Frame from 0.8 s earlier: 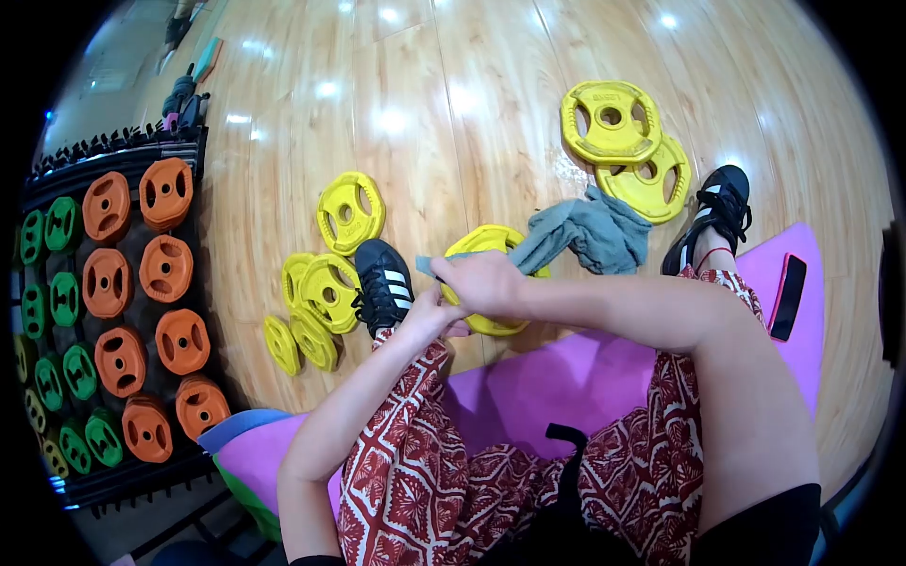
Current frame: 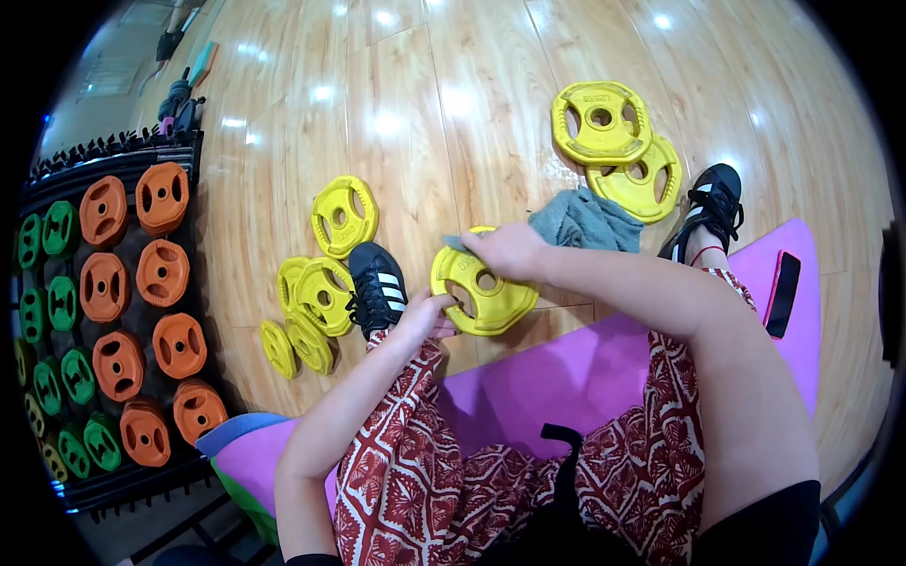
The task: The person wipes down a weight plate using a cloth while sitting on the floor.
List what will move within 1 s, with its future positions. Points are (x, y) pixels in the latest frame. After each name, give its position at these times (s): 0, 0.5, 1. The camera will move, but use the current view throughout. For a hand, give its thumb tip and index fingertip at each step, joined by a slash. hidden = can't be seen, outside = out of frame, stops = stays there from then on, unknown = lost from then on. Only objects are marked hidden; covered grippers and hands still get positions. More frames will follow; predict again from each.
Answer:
right hand: (482, 261)/(474, 246) (492, 282)/(475, 275) (515, 269)/(504, 264)

